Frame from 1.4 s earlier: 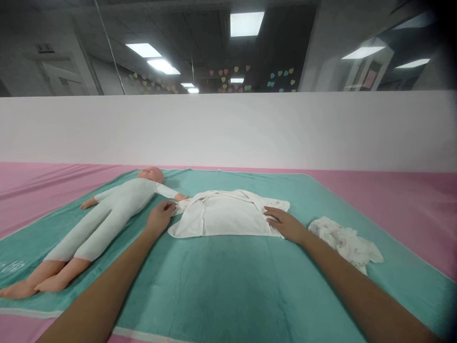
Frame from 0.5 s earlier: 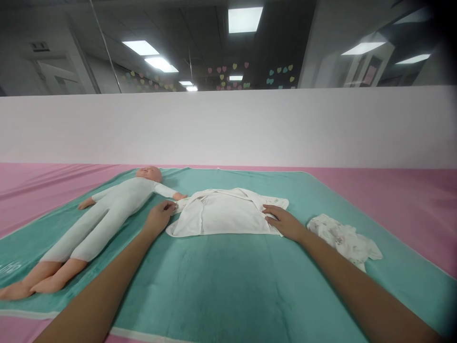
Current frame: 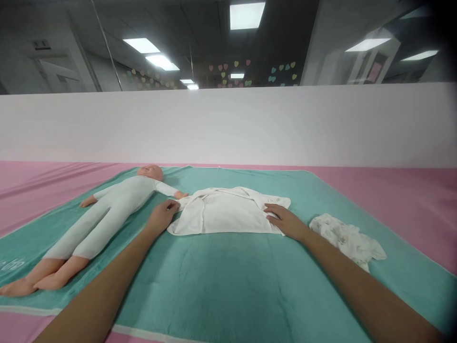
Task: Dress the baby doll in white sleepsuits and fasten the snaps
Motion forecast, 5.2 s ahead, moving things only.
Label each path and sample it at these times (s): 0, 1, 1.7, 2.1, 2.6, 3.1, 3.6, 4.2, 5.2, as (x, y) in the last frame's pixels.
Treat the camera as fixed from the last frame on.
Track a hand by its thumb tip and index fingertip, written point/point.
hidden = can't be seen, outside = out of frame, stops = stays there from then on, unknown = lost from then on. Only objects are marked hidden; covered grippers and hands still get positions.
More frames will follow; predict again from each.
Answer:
left hand: (178, 205)/(180, 207) (182, 209)/(183, 211) (183, 209)/(185, 212) (183, 210)/(185, 212) (183, 210)/(184, 212) (181, 211)/(184, 212) (182, 210)/(184, 212) (182, 210)/(184, 212) (163, 202)/(165, 198)

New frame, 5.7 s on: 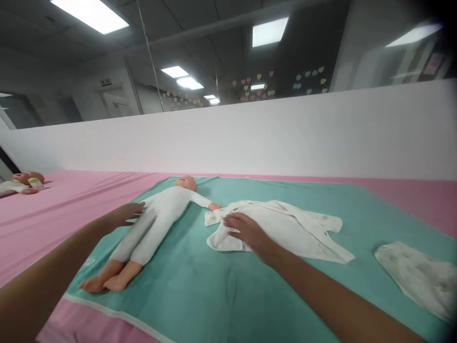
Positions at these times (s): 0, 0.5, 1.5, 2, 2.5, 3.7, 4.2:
baby doll with white body: (163, 210) (167, 202) (315, 229) (299, 223) (295, 220) (270, 227) (270, 233)
white patterned baby shirt: (280, 227) (280, 227) (280, 227) (246, 229) (246, 229) (245, 216) (248, 223)
right hand: (246, 224)/(239, 222) (176, 198)/(184, 192) unknown

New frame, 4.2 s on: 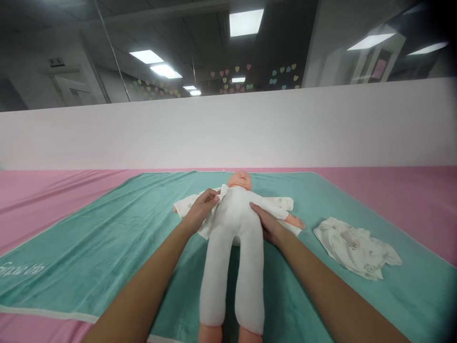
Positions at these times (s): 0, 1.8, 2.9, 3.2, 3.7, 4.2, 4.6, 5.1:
baby doll with white body: (236, 219) (240, 216) (244, 216) (244, 216) (245, 216) (228, 215) (224, 212) (216, 213)
white patterned baby shirt: (211, 212) (220, 215) (228, 210) (228, 210) (232, 216) (272, 215) (254, 220) (258, 220)
left hand: (219, 196)/(219, 201) (220, 204)/(224, 203) (236, 215)/(237, 201) (236, 215)/(238, 202) (231, 211)/(236, 206) (263, 200)/(265, 182) (262, 200)/(264, 197) (252, 207)/(255, 203)
right hand: (251, 205)/(245, 206) (255, 203)/(250, 201) (255, 203)/(249, 201) (254, 203)/(248, 202) (255, 203)/(252, 202) (248, 211)/(241, 197) (264, 208)/(261, 202) (283, 198)/(282, 205)

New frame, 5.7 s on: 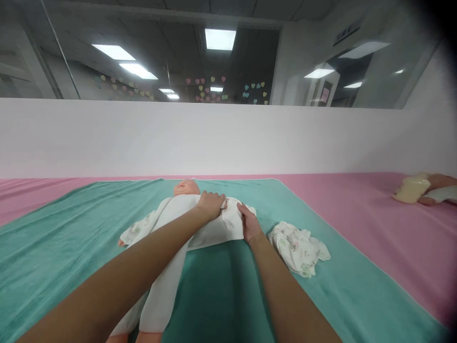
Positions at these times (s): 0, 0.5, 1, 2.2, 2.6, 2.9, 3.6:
baby doll with white body: (175, 227) (181, 229) (178, 230) (179, 232) (179, 232) (189, 230) (192, 233)
white patterned baby shirt: (221, 226) (218, 218) (208, 233) (192, 226) (190, 226) (199, 225) (197, 226)
left hand: (222, 208)/(221, 202) (214, 198)/(218, 197) (203, 216)/(206, 219) (162, 215)/(160, 212) (153, 236)/(142, 246) (175, 206)/(171, 215) (165, 234)/(164, 237)
right hand: (238, 205)/(233, 201) (230, 220)/(218, 206) (221, 228)/(207, 220) (224, 218)/(212, 213) (214, 220)/(207, 220) (218, 218)/(213, 214) (220, 212)/(222, 224)

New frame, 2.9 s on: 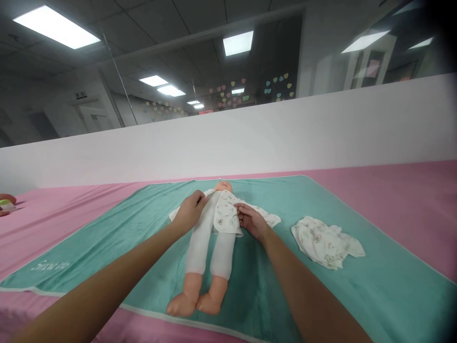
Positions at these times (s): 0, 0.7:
left hand: (205, 197)/(203, 204) (200, 219)/(199, 222)
right hand: (240, 208)/(236, 206) (242, 205)/(244, 215)

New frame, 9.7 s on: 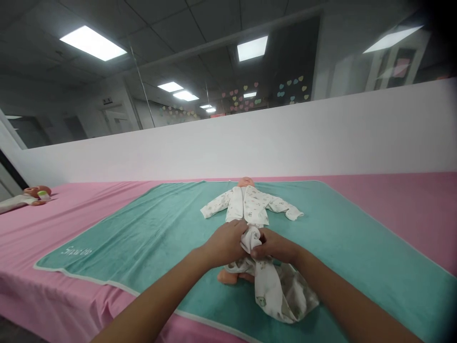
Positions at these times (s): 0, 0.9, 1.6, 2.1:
white patterned baby pants: (277, 281) (254, 300) (262, 286) (253, 281)
left hand: (254, 251)/(249, 240) (214, 272)/(213, 274) (249, 221)/(257, 218) (253, 256)/(242, 266)

